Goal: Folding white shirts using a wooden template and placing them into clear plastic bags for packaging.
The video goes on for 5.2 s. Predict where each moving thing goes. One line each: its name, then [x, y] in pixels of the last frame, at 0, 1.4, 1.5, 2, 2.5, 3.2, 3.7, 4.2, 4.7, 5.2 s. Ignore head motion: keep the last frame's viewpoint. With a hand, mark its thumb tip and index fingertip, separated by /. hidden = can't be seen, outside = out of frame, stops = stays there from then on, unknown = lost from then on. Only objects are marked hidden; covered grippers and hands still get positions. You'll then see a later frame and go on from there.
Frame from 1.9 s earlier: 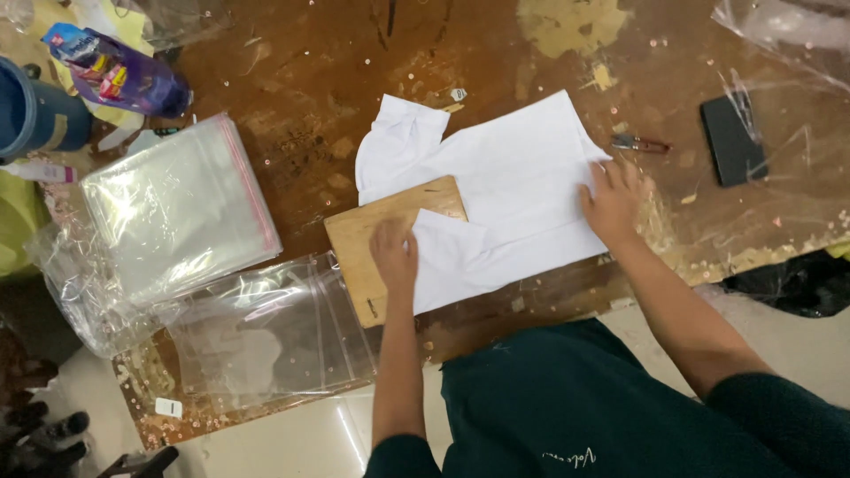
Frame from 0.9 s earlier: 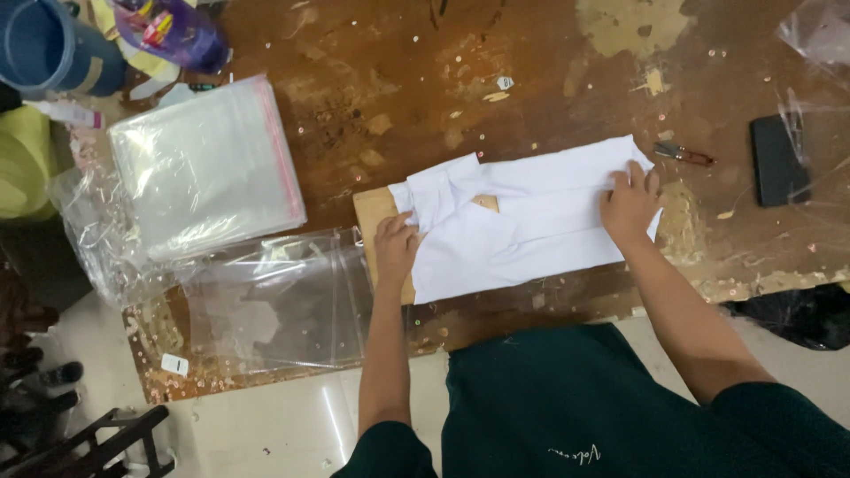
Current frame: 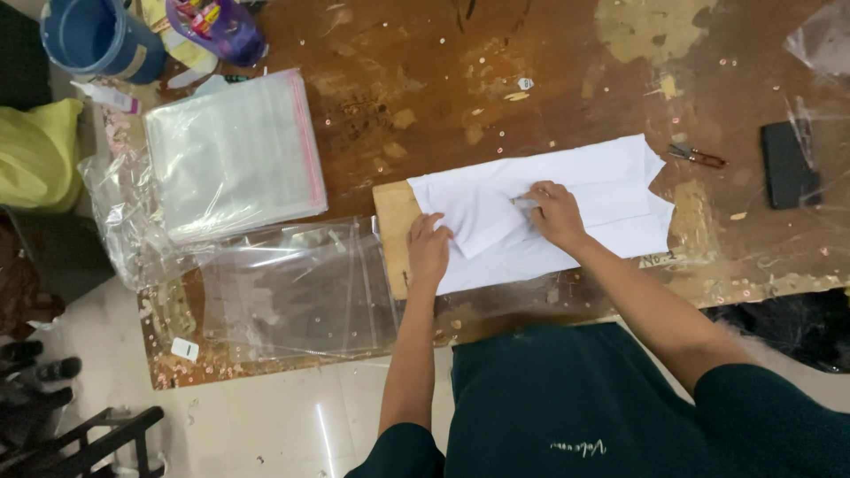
white shirt: [538, 215] [512, 214] [481, 225] [468, 230] [480, 211] [496, 215] [502, 213] [502, 203] [509, 222] [494, 230]
wooden folding board: [436, 235] [436, 235] [436, 235] [440, 228] [523, 219] [524, 229] [538, 230] [678, 283] [720, 145] [716, 142]
left hand: [445, 237]/[449, 237] [571, 264]/[580, 255] [510, 278]/[515, 272] [438, 293]/[432, 298] [455, 303]/[452, 300] [492, 281]/[481, 283] [490, 255]/[480, 242] [534, 240]/[519, 216] [542, 265]/[533, 245] [500, 274]/[473, 280]
right hand: [536, 206]/[526, 196] [536, 145]/[531, 146] [477, 158]/[478, 165] [448, 180]/[443, 164] [522, 156]/[515, 151] [554, 181]/[559, 171] [573, 260]/[571, 266] [746, 317]/[742, 321] [750, 212]/[761, 205] [523, 202]/[536, 189]

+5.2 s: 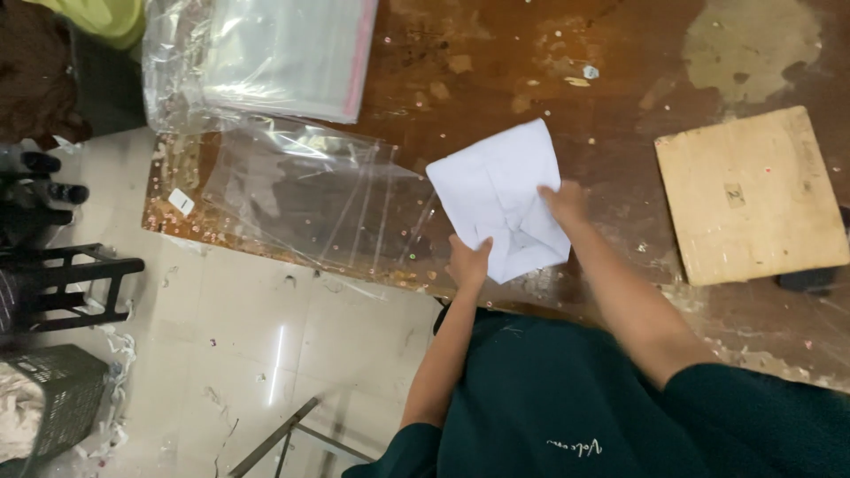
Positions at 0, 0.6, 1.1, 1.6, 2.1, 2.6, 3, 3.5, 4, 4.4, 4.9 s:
white shirt: [502, 199] [524, 225] [538, 228] [631, 246] [589, 250] [538, 221] [518, 170] [527, 191] [557, 157] [535, 165] [527, 140]
clear plastic bag: [339, 206] [339, 206] [356, 207] [474, 206] [474, 189] [526, 176] [533, 184] [535, 199] [555, 163] [539, 177] [528, 159]
left hand: [489, 240]/[463, 237] [526, 266]/[531, 243] [430, 225]/[426, 224] [535, 254]/[542, 229] [534, 207]/[556, 198] [563, 269]/[581, 256] [577, 312]/[602, 302] [492, 231]/[462, 205] [554, 186]/[554, 147] [503, 251]/[479, 239] [478, 241]/[476, 239]
right hand: [540, 184]/[558, 178] [516, 226]/[532, 226] [531, 227]/[546, 226] [620, 252]/[631, 252] [592, 281]/[594, 266] [546, 264]/[553, 254] [514, 212]/[528, 199] [523, 243]/[556, 214] [548, 220]/[539, 216] [568, 262]/[566, 260] [564, 235]/[585, 220]

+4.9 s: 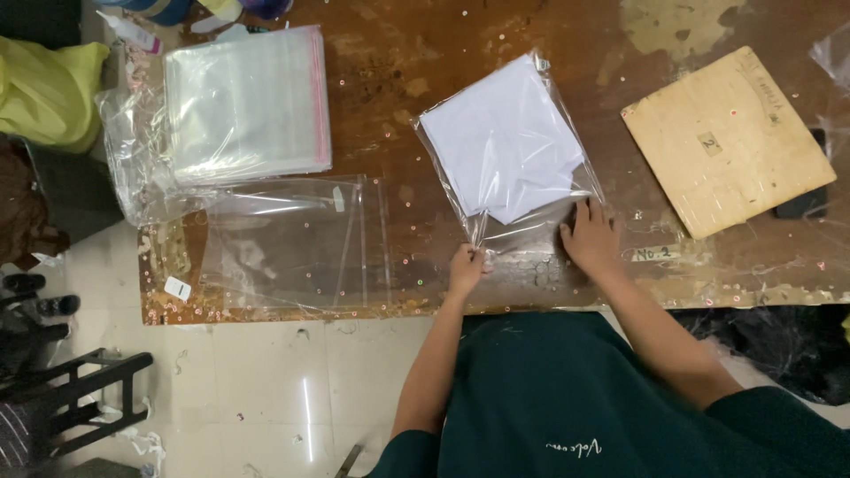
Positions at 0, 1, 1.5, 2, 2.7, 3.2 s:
white shirt: [502, 141] [499, 152] [499, 152] [499, 152] [498, 174] [499, 173]
clear plastic bag: [509, 159] [499, 170] [504, 166] [503, 167] stops
left hand: [482, 250]/[479, 248] [440, 241]/[452, 252] [434, 244]/[437, 239] [451, 263]/[450, 260] [441, 239]/[434, 232] [486, 263]/[486, 236]
right hand: [564, 223]/[580, 203] [637, 239]/[636, 232] [788, 380]/[807, 375] [589, 244]/[576, 235] [574, 216]/[578, 216] [544, 245]/[542, 219]

